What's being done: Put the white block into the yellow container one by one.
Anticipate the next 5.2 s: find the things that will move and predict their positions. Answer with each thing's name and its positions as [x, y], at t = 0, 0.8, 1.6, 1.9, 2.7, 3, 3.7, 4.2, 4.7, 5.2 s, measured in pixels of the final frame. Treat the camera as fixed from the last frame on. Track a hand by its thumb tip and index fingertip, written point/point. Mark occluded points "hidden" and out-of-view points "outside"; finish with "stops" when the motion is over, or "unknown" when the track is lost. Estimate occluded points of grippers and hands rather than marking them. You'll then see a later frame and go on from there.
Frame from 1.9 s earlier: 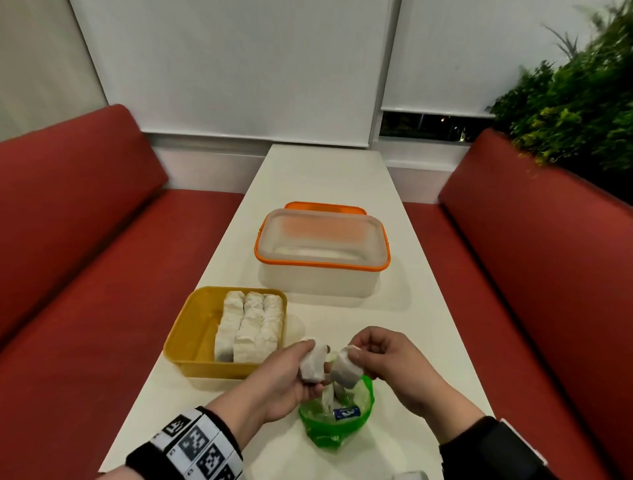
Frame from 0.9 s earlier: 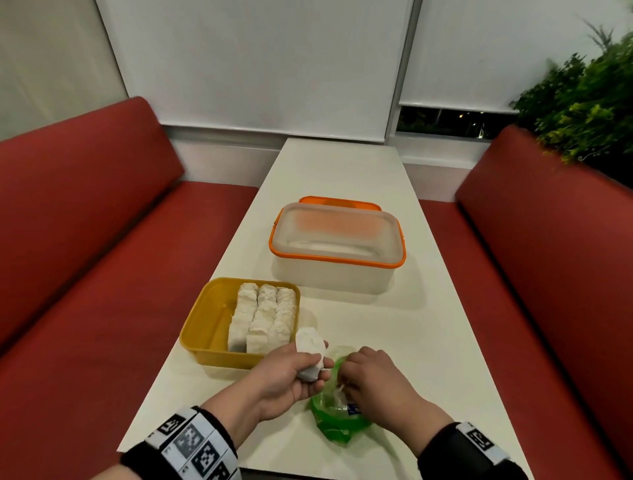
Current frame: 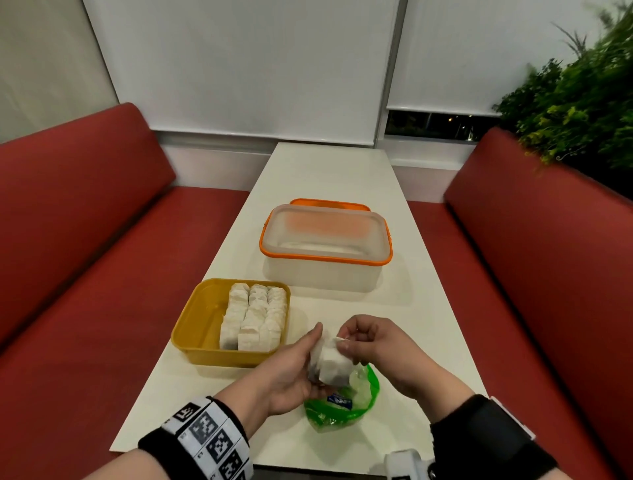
stack of white sachets: [320, 360] [325, 338] [199, 300] [162, 310] [181, 312] [188, 306] [169, 307] [174, 315] [182, 316] [190, 311]
white sachet: [336, 364] [351, 362] [253, 317] [221, 335] hidden hidden [220, 340] stops
white sachet: hidden hidden hidden hidden hidden [209, 318] [200, 295] [211, 293] hidden hidden
left hand: [323, 324]/[347, 345] [344, 353]/[345, 338] [213, 293]/[208, 288] [176, 304]/[175, 299] [203, 313]/[201, 304] [208, 306]/[206, 300] [190, 305]/[191, 303] [184, 330]/[179, 299] [193, 331]/[192, 307] [200, 322]/[202, 306]
right hand: [338, 346]/[340, 344] [355, 356]/[349, 342] [269, 309]/[263, 311] [229, 330]/[226, 325] [188, 316]/[193, 309] [214, 313]/[217, 311] [210, 281]/[207, 281] [217, 279]/[212, 284] [224, 274]/[216, 280] [206, 297]/[190, 295]

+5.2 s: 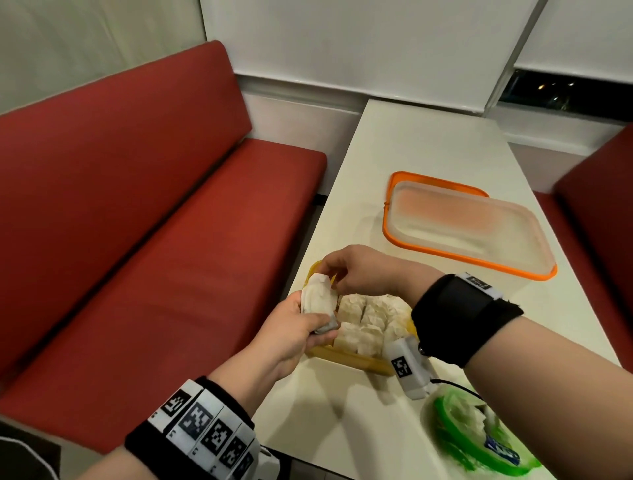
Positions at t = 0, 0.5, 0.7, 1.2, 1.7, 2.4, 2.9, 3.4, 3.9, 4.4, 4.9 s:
stack of white sachets: [318, 301] [293, 302] [293, 303] [295, 302] [308, 285] [334, 295] [328, 300] [306, 296] [312, 299] [313, 301] [326, 305]
white sachet: hidden hidden hidden hidden [328, 292] [343, 299] [335, 299] [334, 271] [337, 283] [333, 283] hidden
left hand: [330, 317]/[331, 297] [304, 317]/[307, 299] [303, 316]/[306, 297] [304, 316]/[305, 297] [311, 297]/[322, 281] [345, 298]/[347, 289] [334, 313]/[342, 297] [312, 304]/[318, 293] [317, 311]/[322, 301] [317, 310]/[323, 304] [336, 300]/[343, 296]
right hand: [337, 288]/[317, 282] [317, 310]/[323, 306] [320, 331]/[318, 317] [315, 314]/[319, 309] [337, 277]/[337, 275] [340, 281]/[337, 278] [335, 289]/[331, 283] [339, 253]/[338, 255] [339, 263]/[334, 268] [340, 252]/[331, 257] [334, 278]/[332, 277]

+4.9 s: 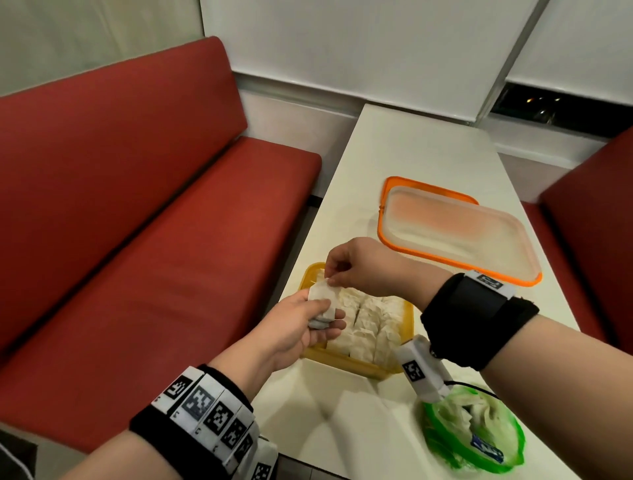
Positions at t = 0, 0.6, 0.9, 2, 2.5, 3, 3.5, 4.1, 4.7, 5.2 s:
green plastic bag: [473, 431] [473, 431] [473, 431] [473, 431] [473, 431] [473, 431] [477, 409] [496, 419] [493, 411] [484, 413]
stack of white sachets: [320, 305] [302, 306] [300, 307] [322, 295] stops
left hand: [330, 300]/[337, 297] [309, 307]/[318, 301] [308, 308]/[316, 303] [227, 395]/[232, 388] [273, 390]/[277, 381] [466, 415]/[472, 410] [458, 417]/[463, 382] [471, 420]/[483, 372] [467, 423]/[475, 375] [460, 431]/[463, 382]
right hand: [329, 278]/[327, 278] [332, 266]/[327, 270] [333, 269]/[328, 274] [326, 278]/[321, 279] [348, 264]/[342, 261] [525, 425]/[529, 415] [506, 427]/[502, 399] [518, 401]/[517, 409] [529, 420]/[509, 401] [512, 408]/[496, 393]

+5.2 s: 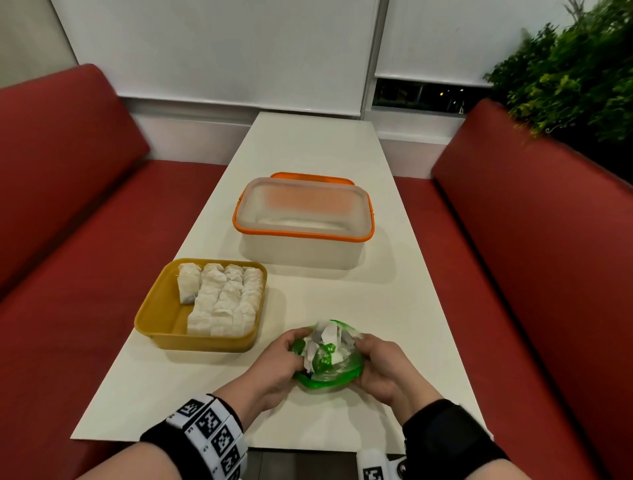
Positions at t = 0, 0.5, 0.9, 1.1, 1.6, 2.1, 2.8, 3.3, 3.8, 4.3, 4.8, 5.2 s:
green plastic bag: [328, 354] [326, 366] [324, 366] [315, 359] [317, 376] [314, 381] stops
stack of white sachets: hidden hidden hidden hidden [317, 359] [315, 333] [284, 337] [286, 344] [298, 329] [299, 339] [309, 350] [291, 341]
white sachet: hidden hidden hidden hidden hidden hidden hidden [320, 341] [321, 337] [331, 328] [310, 348] hidden
left hand: [308, 375]/[315, 334] [313, 372]/[310, 333] [308, 372]/[306, 336] [304, 369]/[306, 335] [297, 369]/[301, 337] [314, 320]/[334, 319] [286, 311]/[302, 321] [289, 322]/[302, 331] [322, 337]/[322, 331] [312, 323]/[317, 325] [322, 334]/[333, 345] [303, 334]/[310, 332]
right hand: [350, 344]/[340, 336] [357, 357]/[346, 347] [358, 366]/[344, 341] [316, 407]/[301, 382] [333, 356]/[332, 362] [318, 341]/[320, 344] [329, 356]/[327, 337] [334, 342]/[334, 344] [316, 337]/[329, 329] [348, 320]/[344, 323] [317, 326]/[306, 326] [327, 349]/[338, 354]

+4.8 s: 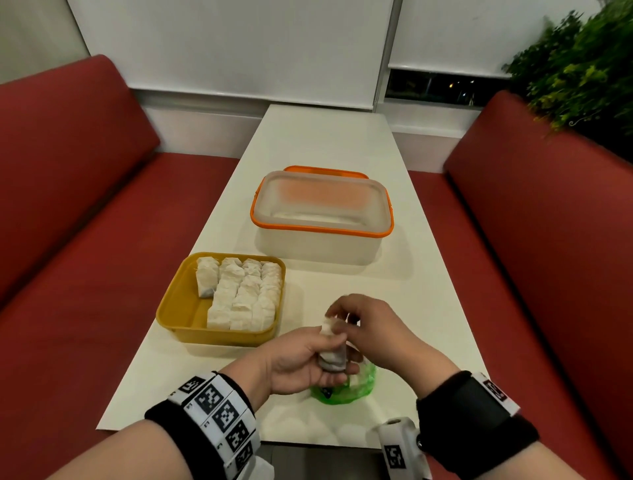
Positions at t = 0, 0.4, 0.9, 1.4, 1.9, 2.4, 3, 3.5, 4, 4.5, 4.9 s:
stack of white sachets: [332, 346] [313, 337] [318, 338] [328, 333] [302, 325] [308, 330] [328, 342] [312, 340] [311, 336] [323, 329] [310, 323]
white sachet: hidden [344, 353] [356, 337] [346, 329] hidden hidden hidden hidden hidden hidden hidden
white sachet: hidden hidden hidden hidden [339, 352] [346, 327] [329, 337] hidden hidden hidden hidden
white sachet: hidden hidden hidden hidden hidden hidden hidden [339, 359] [349, 342] [329, 329] [316, 321]
left hand: [346, 331]/[356, 342] [325, 330]/[331, 329] [331, 331]/[334, 329] [328, 293]/[362, 322] [311, 324]/[320, 314] [315, 318]/[322, 316] [341, 341]/[348, 332] [327, 338]/[328, 331] [321, 331]/[324, 326] [322, 311]/[342, 316] [329, 334]/[330, 312]
right hand: [340, 323]/[330, 322] [348, 346]/[360, 350] [368, 330]/[371, 339] [361, 315]/[364, 321] [352, 347]/[347, 334] [359, 319]/[357, 320] [336, 327]/[334, 328] [348, 349]/[342, 348] [358, 329]/[357, 333] [343, 324]/[345, 329] [323, 320]/[325, 302]

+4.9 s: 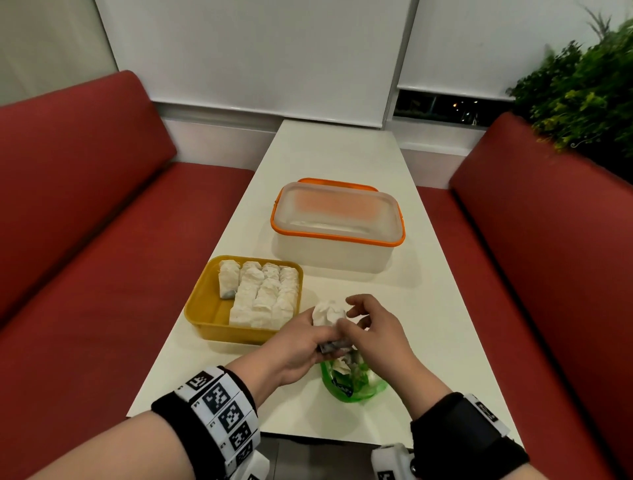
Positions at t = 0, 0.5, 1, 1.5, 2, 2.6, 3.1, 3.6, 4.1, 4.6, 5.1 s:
stack of white sachets: [329, 323] [269, 287] [189, 294] [151, 307] [166, 307] [185, 294] [166, 290] [162, 300] [173, 301] [183, 292] [163, 291]
white sachet: [335, 321] [288, 305] [221, 268] [220, 285] [199, 293] hidden hidden hidden hidden hidden hidden
white sachet: hidden hidden hidden hidden hidden [196, 296] [196, 280] [221, 292] [207, 297] hidden hidden
left hand: [348, 333]/[348, 313] [284, 310]/[286, 288] [198, 305]/[206, 289] [167, 316]/[165, 297] [171, 319]/[178, 294] [206, 301]/[204, 282] [178, 292]/[179, 285] [167, 311]/[171, 288] [176, 303]/[181, 295] [192, 293]/[196, 284] [182, 291]/[179, 286]
right hand: [342, 320]/[343, 304] [295, 291]/[295, 292] [234, 254]/[230, 258] [227, 272]/[230, 277] [183, 276]/[184, 269] [196, 282]/[194, 278] [200, 257]/[200, 260] [226, 277]/[226, 280] [182, 276]/[188, 270] [201, 275]/[199, 268] [206, 270]/[209, 267]

